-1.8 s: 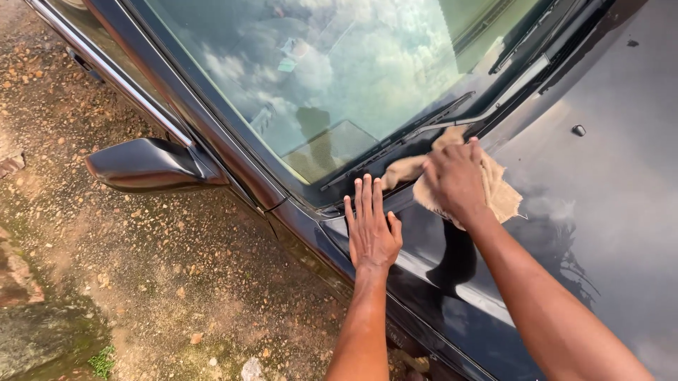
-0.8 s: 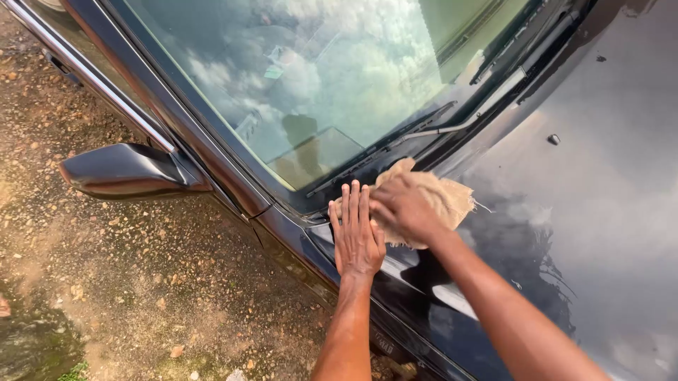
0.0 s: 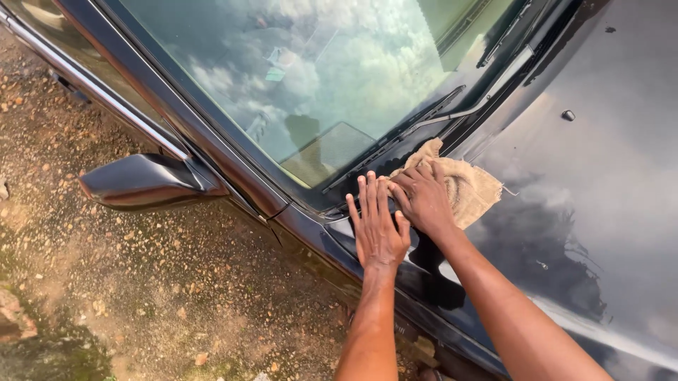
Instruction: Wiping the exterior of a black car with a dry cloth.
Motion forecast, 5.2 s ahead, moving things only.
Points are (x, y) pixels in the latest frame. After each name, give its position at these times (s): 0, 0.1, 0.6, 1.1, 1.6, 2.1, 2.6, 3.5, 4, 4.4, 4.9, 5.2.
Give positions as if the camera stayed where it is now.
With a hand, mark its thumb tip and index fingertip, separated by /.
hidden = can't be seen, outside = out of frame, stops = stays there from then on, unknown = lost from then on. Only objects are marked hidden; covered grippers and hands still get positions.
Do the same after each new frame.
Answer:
beige cloth: (445, 187) (442, 190) (355, 219) (325, 216) (312, 215) (354, 215) (401, 186) (483, 145) (479, 162) (511, 156) (525, 145) (515, 162)
left hand: (399, 212)/(378, 176) (396, 215)/(379, 178) (246, 169)/(231, 139) (241, 168)/(228, 137) (240, 170)/(229, 138) (240, 171)/(231, 140) (297, 184)/(289, 151) (441, 191)/(423, 155) (441, 194)/(425, 156) (457, 203)/(430, 158) (459, 206)/(442, 159) (462, 206)/(444, 158)
right hand: (392, 185)/(392, 181) (387, 189)/(389, 182) (318, 213)/(322, 206) (290, 209)/(294, 207) (281, 215)/(286, 205) (346, 212)/(338, 203) (386, 185)/(381, 173) (446, 158)/(448, 140) (456, 175)/(456, 152) (478, 164)/(482, 139) (494, 147)/(516, 112) (497, 173)/(501, 145)

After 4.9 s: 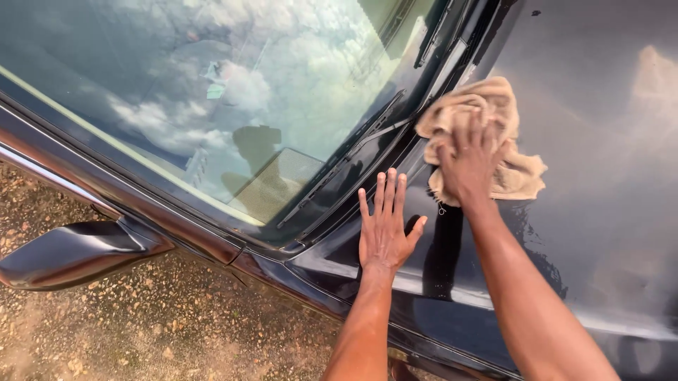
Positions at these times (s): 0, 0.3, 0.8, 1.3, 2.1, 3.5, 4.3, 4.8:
beige cloth: (479, 143) (472, 163) (470, 177) (453, 185) (506, 260) (579, 190) (540, 284) (646, 362)
left hand: (424, 217)/(399, 173) (426, 217)/(401, 172) (427, 215)/(399, 172) (419, 214)/(395, 172) (420, 220)/(414, 181) (476, 224)/(477, 185) (478, 230)/(480, 195) (526, 272)/(530, 229)
right hand: (450, 149)/(466, 111) (456, 176)/(456, 147) (447, 197)/(454, 161) (433, 210)/(435, 176) (479, 283)/(502, 247) (531, 183)/(558, 154) (514, 308)/(536, 280) (606, 351)/(652, 352)

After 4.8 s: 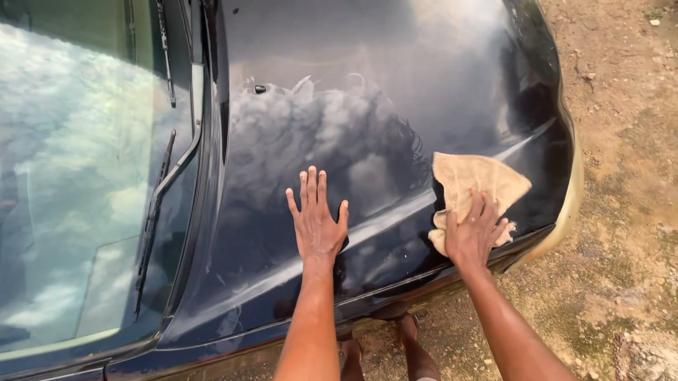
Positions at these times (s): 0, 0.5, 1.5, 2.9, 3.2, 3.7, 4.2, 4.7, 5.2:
beige cloth: (476, 199) (392, 211) (232, 246) outside outside outside outside outside outside
left hand: (346, 203)/(320, 170) (319, 210)/(301, 181) (135, 304)/(85, 292) outside outside outside outside outside outside
right hand: (451, 212)/(475, 189) (363, 217)/(381, 184) (198, 250)/(191, 228) outside outside outside outside outside outside

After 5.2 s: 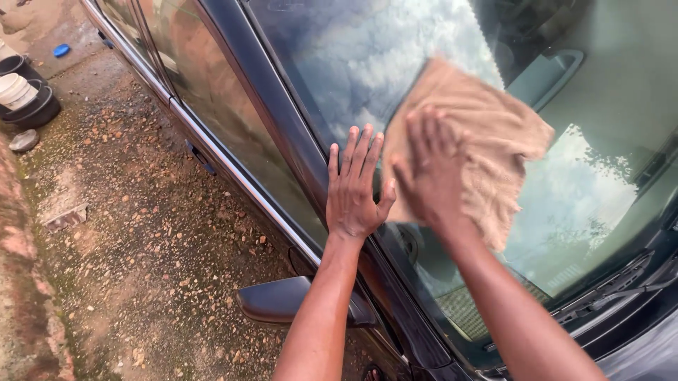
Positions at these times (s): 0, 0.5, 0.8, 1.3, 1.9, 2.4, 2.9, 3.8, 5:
beige cloth: (464, 151) (471, 169) (499, 224) (488, 241) (494, 151) (426, 190) (443, 165) (567, 229) (470, 147)
left hand: (389, 179)/(376, 132) (399, 180)/(383, 142) (401, 182)/(383, 143) (399, 183)/(379, 144) (406, 183)/(382, 132) (402, 184)/(378, 136) (402, 180)/(380, 137) (528, 179)/(542, 134) (410, 106)/(402, 62)
right hand: (392, 158)/(412, 112) (439, 161)/(481, 121) (469, 216)/(509, 184) (460, 238)/(492, 207) (477, 142)/(505, 107) (397, 196)/(416, 165) (402, 171)/(436, 143) (561, 194)/(608, 215) (422, 135)/(464, 119)

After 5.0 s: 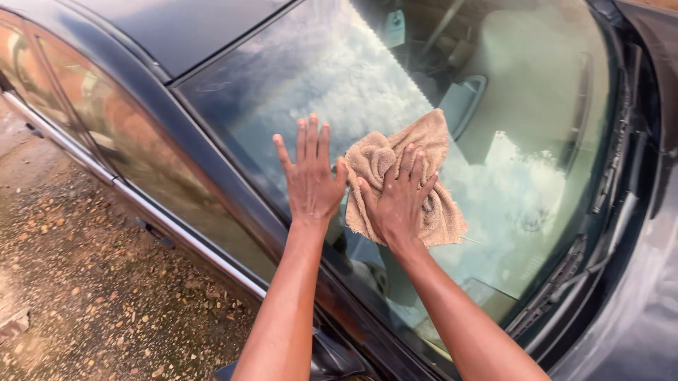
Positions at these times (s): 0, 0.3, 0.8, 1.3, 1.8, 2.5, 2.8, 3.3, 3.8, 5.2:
beige cloth: (405, 183) (329, 167) (304, 152) (303, 155) (302, 153) (169, 121) (155, 112) (154, 110) (174, 104) (263, 28)
left hand: (342, 160)/(325, 124) (252, 144)/(226, 114) (245, 150)/(220, 120) (244, 149)/(219, 122) (232, 147)/(193, 122) (109, 160)/(58, 127) (101, 155)/(54, 120) (112, 149)/(77, 114) (135, 123)/(106, 88) (228, 29)/(212, 9)
right hand: (360, 181)/(394, 159) (277, 174)/(306, 147) (257, 155)/(293, 133) (255, 155)/(293, 134) (251, 153)/(290, 128) (128, 135)/(120, 93) (112, 117)/(114, 68) (106, 107)/(122, 63) (127, 97)/(153, 63) (220, 11)/outside

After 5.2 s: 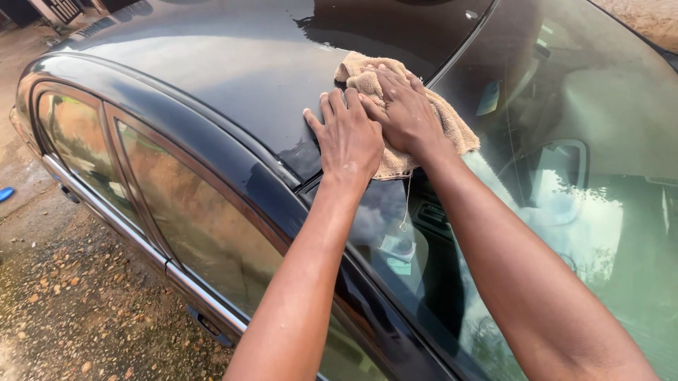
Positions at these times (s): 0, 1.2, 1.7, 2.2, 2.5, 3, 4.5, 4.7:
beige cloth: (405, 114) (415, 56) (430, 35) (448, 26) (472, 27) (553, 85) (335, 202) (315, 185)
left hand: (369, 118)/(352, 96) (398, 78)/(369, 46) (420, 62)/(397, 29) (439, 43)/(419, 15) (451, 40)/(443, 12) (537, 101)/(535, 72) (265, 158)/(263, 128) (240, 158)/(249, 132)
right hand: (360, 98)/(380, 68) (373, 49)/(391, 26) (394, 21)/(413, 7) (415, 8)/outside (443, 5)/outside (533, 65)/(570, 64) (271, 190)/(297, 156) (251, 167)/(269, 134)

